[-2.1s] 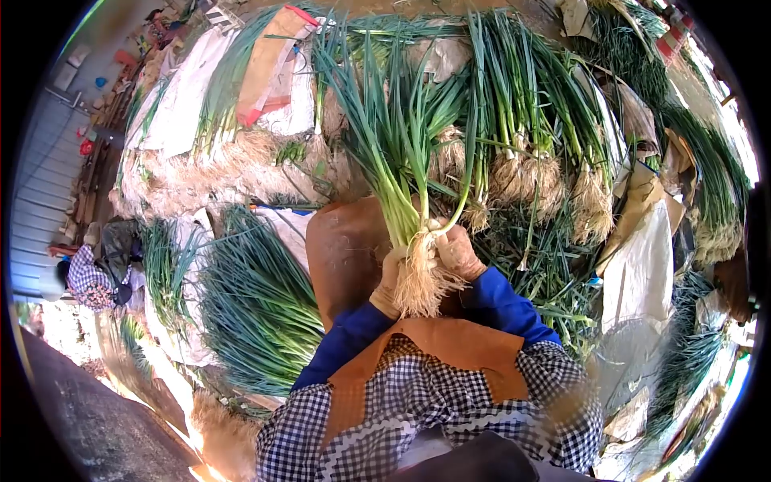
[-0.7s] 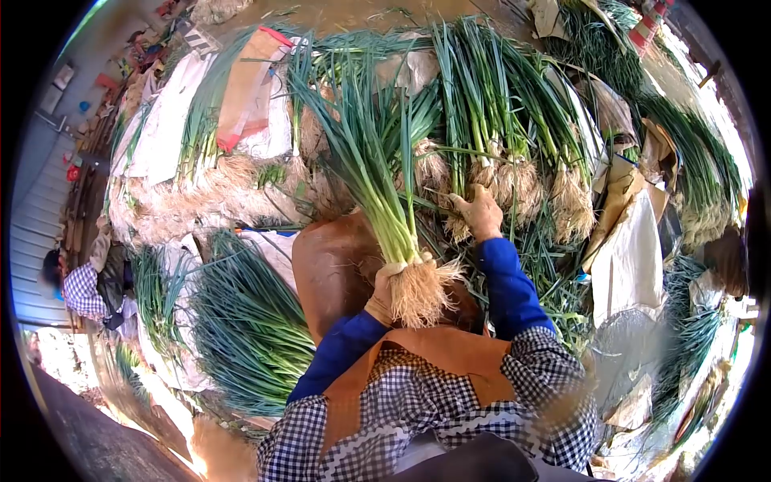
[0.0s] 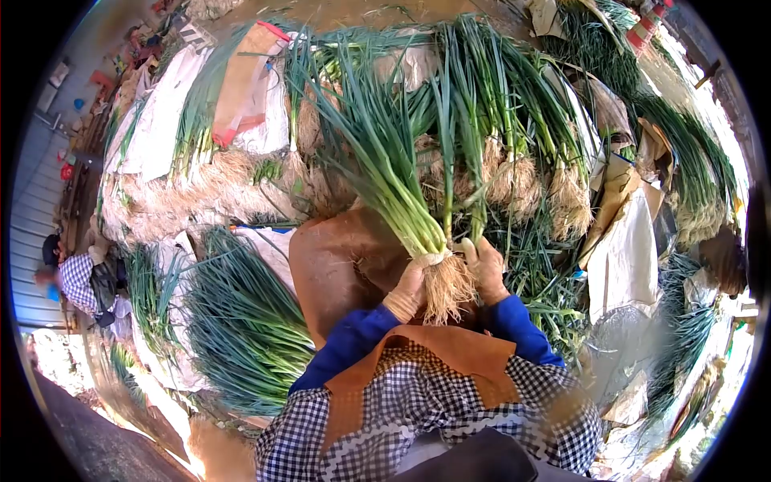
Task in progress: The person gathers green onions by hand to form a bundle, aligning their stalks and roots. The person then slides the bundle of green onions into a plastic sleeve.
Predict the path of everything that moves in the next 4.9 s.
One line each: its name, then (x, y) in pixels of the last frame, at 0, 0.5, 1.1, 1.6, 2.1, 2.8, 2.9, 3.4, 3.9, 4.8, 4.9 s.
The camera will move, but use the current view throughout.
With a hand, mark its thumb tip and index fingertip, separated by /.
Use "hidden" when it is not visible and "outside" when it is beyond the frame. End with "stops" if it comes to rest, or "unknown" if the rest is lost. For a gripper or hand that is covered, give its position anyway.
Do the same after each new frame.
green onion stalk with roots: (448, 187) (451, 183) (442, 182) (434, 183) (456, 189) (446, 185) (447, 188) (447, 185) (448, 195) (419, 199) (414, 200)
left hand: (437, 257)/(447, 249) (447, 246)/(457, 239) (424, 260)/(443, 251) (413, 251)/(429, 243) (419, 275)/(440, 264) (420, 254)/(434, 246) (420, 255)/(435, 245) (429, 269)/(442, 255) (427, 262)/(441, 251) (384, 258)/(421, 255) (379, 257)/(415, 252)
right hand: (465, 242)/(466, 242) (471, 279)/(470, 282) (444, 197)/(430, 202) (520, 288)/(533, 292) (455, 208)/(433, 207) (480, 261)/(481, 282) (511, 272)/(511, 294) (444, 200)/(440, 209) (500, 256)/(496, 271) (458, 245)/(448, 233) (434, 270)/(429, 273)

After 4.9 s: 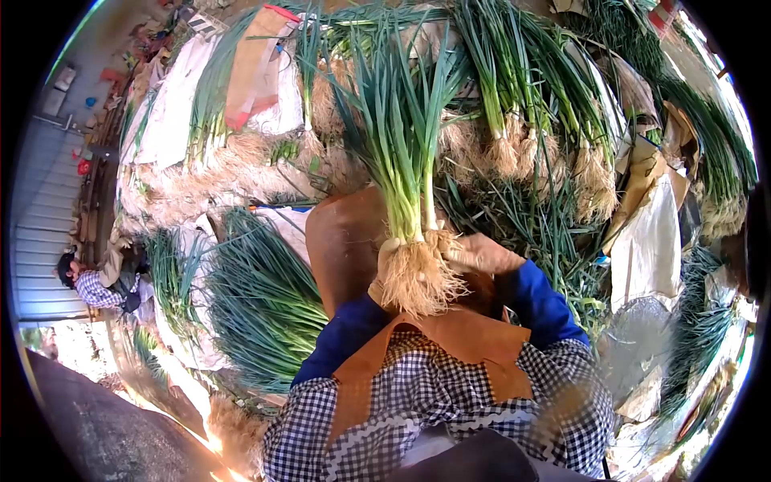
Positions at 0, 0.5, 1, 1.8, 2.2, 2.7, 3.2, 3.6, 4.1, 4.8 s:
handful of green onions: (405, 187) (404, 187) (348, 169) (348, 174) (361, 164) (354, 185) (366, 188) (350, 183) (269, 226) (161, 290)
left hand: (394, 237)/(432, 232) (414, 245)/(430, 234) (311, 220)/(343, 193) (281, 231)/(312, 198) (293, 228)/(324, 188) (292, 240)/(323, 196) (314, 259)/(343, 217) (293, 230)/(324, 188) (204, 294)/(222, 243) (169, 353)/(169, 308)
right hand: (451, 250)/(447, 254) (428, 224)/(427, 195) (565, 244)/(555, 261) (550, 195)/(540, 216) (377, 171)/(364, 181) (409, 281)/(396, 274) (449, 323)/(451, 315) (463, 217)/(468, 196) (464, 162)/(469, 159) (419, 185)/(421, 169)

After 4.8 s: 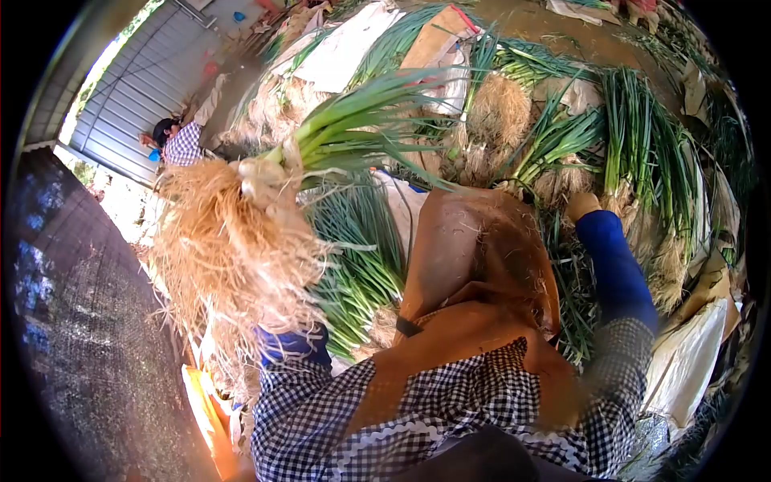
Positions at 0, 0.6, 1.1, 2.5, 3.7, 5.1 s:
handful of green onions: (307, 151) (202, 183) (287, 287) hidden hidden hidden
blue and orange plastic sleeve with white lining: (404, 205) (404, 205) (404, 205) (404, 205) (395, 244) (361, 215)
left hand: (274, 204)/(301, 171) (255, 238)/(275, 207) (297, 306)/(310, 288) (367, 301)/(365, 299) (352, 379)/(353, 380) (305, 303)/(313, 291)
right hand: (541, 200)/(545, 191) (509, 179)/(513, 181) (565, 204)/(563, 200) (554, 206)/(555, 204) (417, 216)/(420, 216) (346, 211)/(346, 218)

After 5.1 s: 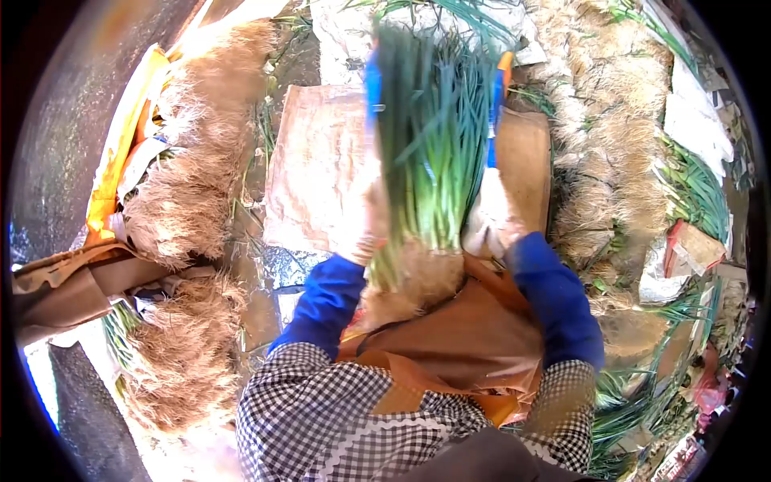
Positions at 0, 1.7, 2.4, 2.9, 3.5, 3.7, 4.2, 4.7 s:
large bundle of green onions: (431, 169) (547, 159) (498, 156) (415, 217) (418, 206) (418, 206) (409, 211) (407, 212)
blue and orange plastic sleeve with white lining: (482, 169) (601, 162) (533, 126) (439, 175) (443, 171) (443, 170) (436, 174) (434, 175)
left hand: (362, 180)/(378, 172) (400, 142)/(396, 135) (393, 215)/(400, 219) (328, 287)/(347, 278) (343, 257)/(362, 247) (315, 279)/(322, 272) (329, 276)/(327, 272) (335, 272)/(334, 265)
right hand: (495, 178)/(488, 181) (490, 233)/(479, 223) (464, 203)/(464, 191) (438, 207)/(435, 209) (447, 198)/(442, 199) (446, 194)/(441, 195) (443, 195)/(435, 198) (438, 195)/(430, 199)

